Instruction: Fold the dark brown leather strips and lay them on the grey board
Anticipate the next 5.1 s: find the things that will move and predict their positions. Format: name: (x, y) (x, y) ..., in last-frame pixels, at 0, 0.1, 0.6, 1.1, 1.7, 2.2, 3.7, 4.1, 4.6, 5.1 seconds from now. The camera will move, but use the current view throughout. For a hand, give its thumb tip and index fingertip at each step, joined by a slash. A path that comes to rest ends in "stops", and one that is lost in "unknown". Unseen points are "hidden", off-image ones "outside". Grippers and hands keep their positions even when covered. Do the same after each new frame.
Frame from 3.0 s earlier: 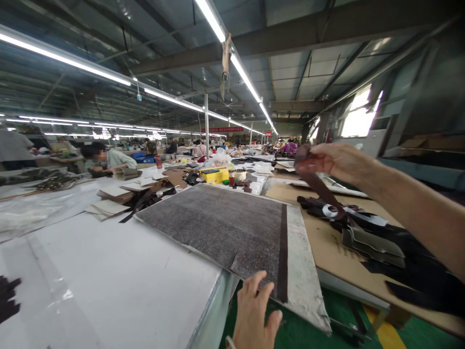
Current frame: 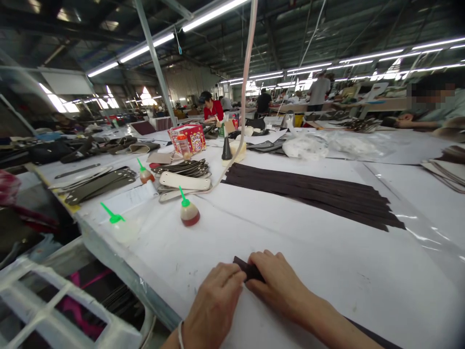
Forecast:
dark brown leather strip: (320, 308) (317, 306) (326, 307) (312, 301) (311, 303) (304, 297) (305, 298) (341, 314) (359, 322) (390, 342)
left hand: (236, 281)/(246, 270) (241, 294)/(250, 280) (235, 288)/(241, 274) (230, 287)/(236, 272) (226, 286)/(235, 272) (223, 284)/(233, 271) (227, 258)/(237, 254) (235, 267)/(247, 264) (237, 274)/(250, 270) (233, 278)/(260, 274)
right hand: (254, 279)/(252, 275) (252, 277)/(250, 273) (254, 270)/(241, 267) (251, 270)/(239, 266) (248, 277)/(236, 269) (249, 278)/(232, 264) (253, 270)/(239, 254) (262, 273)/(251, 276) (262, 282)/(258, 283) (285, 293)/(276, 293)

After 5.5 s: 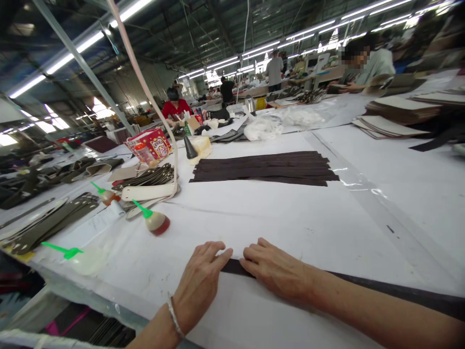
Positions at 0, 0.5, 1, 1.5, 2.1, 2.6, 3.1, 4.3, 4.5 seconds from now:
dark brown leather strip: (338, 278) (365, 286) (370, 289) (375, 292) (365, 299) (364, 299) (373, 302) (399, 314) (405, 312)
left hand: (217, 262)/(235, 255) (233, 280)/(252, 263) (237, 277)/(258, 264) (269, 286)/(289, 271) (263, 291)/(299, 272) (264, 290)/(307, 275) (363, 312)/(387, 301) (391, 316)/(448, 315) (396, 315)/(455, 320)
right hand: (251, 269)/(247, 271) (268, 272)/(272, 278) (296, 275)/(299, 285) (304, 280)/(308, 288) (357, 293)/(362, 306) (408, 306)/(407, 319) (426, 317)/(424, 324) outside outside

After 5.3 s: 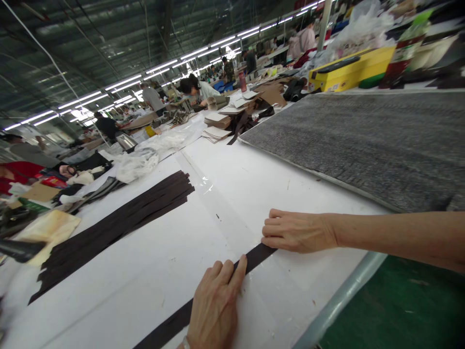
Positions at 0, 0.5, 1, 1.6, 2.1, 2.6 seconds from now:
dark brown leather strip: (214, 291) (221, 288) (227, 282) (212, 299) (192, 315) (173, 328)
left hand: (220, 287)/(244, 256) (232, 282)/(249, 263) (241, 270)/(260, 247) (251, 274)/(265, 258) (240, 291)/(239, 257) (198, 331)/(182, 300)
right hand: (272, 242)/(275, 246) (283, 238)/(280, 240) (292, 236)/(284, 237) (290, 249)/(266, 243) (275, 262)/(247, 258) unknown

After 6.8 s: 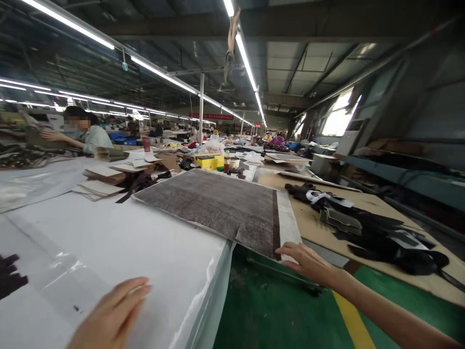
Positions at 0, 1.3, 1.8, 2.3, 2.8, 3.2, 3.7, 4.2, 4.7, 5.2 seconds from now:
dark brown leather strip: (276, 219) (285, 213) (299, 194) (336, 170) (252, 234) outside hidden hidden hidden hidden
left hand: (166, 294)/(173, 285) (269, 269)/(280, 255) (277, 273)/(279, 258) (275, 264)/(277, 250) (158, 274)/(171, 275) unknown
right hand: (283, 258)/(276, 255) (286, 246)/(284, 248) (329, 172)/(327, 174) (340, 136)/(334, 138) (174, 264)/(173, 273) unknown

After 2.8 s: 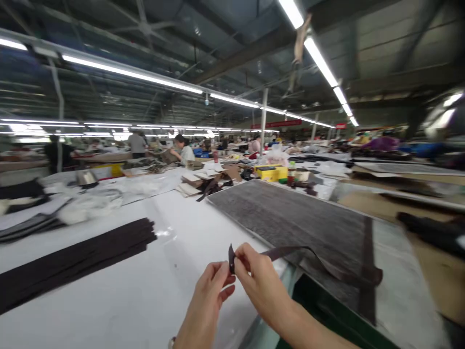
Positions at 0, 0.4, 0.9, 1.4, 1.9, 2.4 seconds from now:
dark brown leather strip: (320, 262) (184, 292) outside outside outside outside
left hand: (226, 262)/(234, 269) outside outside outside outside unknown
right hand: (237, 261)/(236, 268) outside outside outside (211, 300)/(206, 301) outside

